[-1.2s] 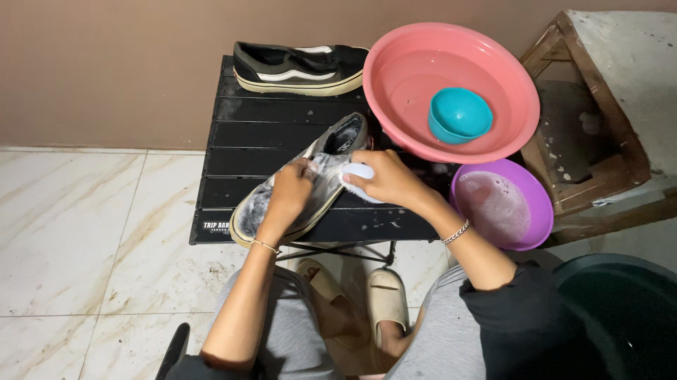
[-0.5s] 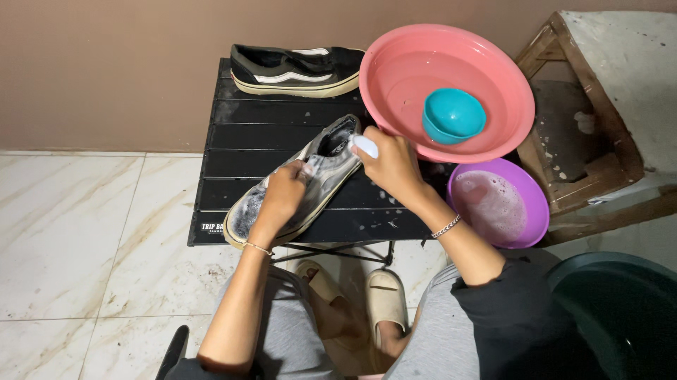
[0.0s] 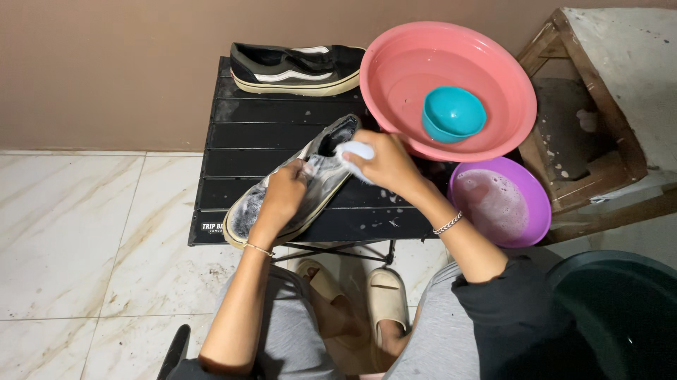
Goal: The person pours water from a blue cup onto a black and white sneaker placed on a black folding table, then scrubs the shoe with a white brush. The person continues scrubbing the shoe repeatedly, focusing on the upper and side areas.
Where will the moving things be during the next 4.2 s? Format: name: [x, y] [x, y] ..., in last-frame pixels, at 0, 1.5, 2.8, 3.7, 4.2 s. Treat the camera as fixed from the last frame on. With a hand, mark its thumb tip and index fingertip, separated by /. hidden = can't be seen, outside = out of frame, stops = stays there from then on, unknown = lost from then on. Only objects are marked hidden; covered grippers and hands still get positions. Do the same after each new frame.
soapy black and white sneaker: [297, 183] [286, 190] [286, 196] [318, 191] [320, 189]
white scrub brush: [355, 157] [374, 159] [371, 164] [363, 149] [366, 164]
left hand: [305, 172]/[313, 169] [315, 171]/[311, 179] [315, 179]/[310, 190] [332, 169]/[337, 173] [339, 196]/[342, 173]
right hand: [347, 153]/[353, 151] [366, 156]/[375, 155] [365, 163]/[372, 161] [360, 168]/[359, 155] [364, 186]/[363, 174]

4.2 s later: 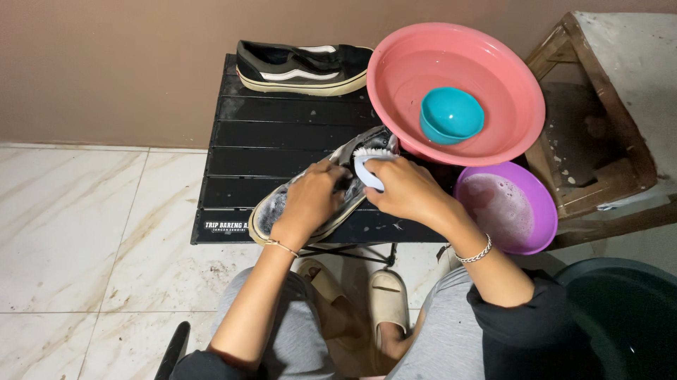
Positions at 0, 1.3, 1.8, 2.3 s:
white scrub brush: [371, 166] [371, 149] [342, 146] [300, 184]
left hand: [343, 197]/[347, 174] [271, 187]/[272, 175] [306, 210]/[288, 173] [274, 188]/[275, 169]
right hand: [369, 188]/[368, 175] [363, 176]/[362, 165] [343, 168]/[338, 162] [308, 203]/[300, 200]

